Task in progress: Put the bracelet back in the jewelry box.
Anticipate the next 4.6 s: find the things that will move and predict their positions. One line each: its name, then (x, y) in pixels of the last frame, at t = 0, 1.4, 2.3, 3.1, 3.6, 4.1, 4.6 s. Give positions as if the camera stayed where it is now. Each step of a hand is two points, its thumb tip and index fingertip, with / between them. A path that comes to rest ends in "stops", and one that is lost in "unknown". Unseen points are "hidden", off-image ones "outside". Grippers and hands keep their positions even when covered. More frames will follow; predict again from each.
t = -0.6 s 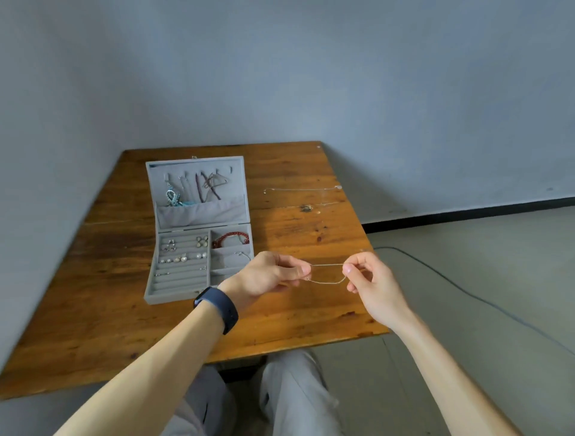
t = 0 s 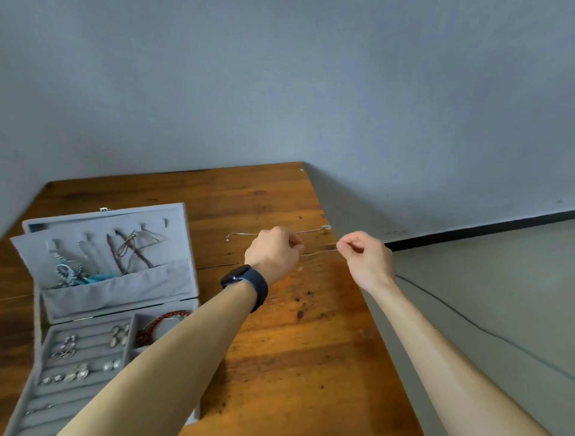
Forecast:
small stud earring: hidden hidden outside hidden hidden hidden (334, 252)
left hand: (299, 241)/(301, 244) outside outside outside (256, 385)/(255, 374) (319, 258)/(319, 258) (326, 251)/(324, 250)
right hand: (342, 241)/(339, 243) outside outside outside (326, 417)/(320, 420) (343, 266)/(340, 268) (339, 257)/(337, 253)

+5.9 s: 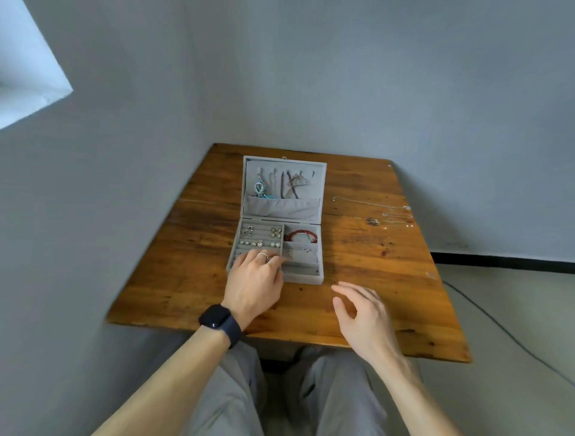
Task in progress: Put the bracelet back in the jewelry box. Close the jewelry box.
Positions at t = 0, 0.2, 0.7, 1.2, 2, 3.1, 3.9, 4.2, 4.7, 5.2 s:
gray jewelry box: (281, 221) (281, 221) (281, 221) (279, 223) (281, 264) (285, 266) (285, 267) (284, 265) (281, 230) (280, 226)
left hand: (277, 270)/(282, 257) (255, 263)/(261, 247) (247, 195)/(226, 179) (246, 182)/(238, 157) (221, 260)/(232, 251) (249, 293)/(250, 271) (254, 292)/(249, 270) (255, 287)/(250, 269) (269, 240)/(259, 222) (271, 236)/(258, 217)
right hand: (337, 299)/(334, 286) (330, 290)/(329, 278) (318, 264)/(321, 249) (318, 264)/(321, 249) (331, 279)/(328, 274) (288, 286)/(336, 268) (280, 304)/(335, 270) (283, 300)/(334, 269) (289, 264)/(320, 234) (296, 257)/(320, 225)

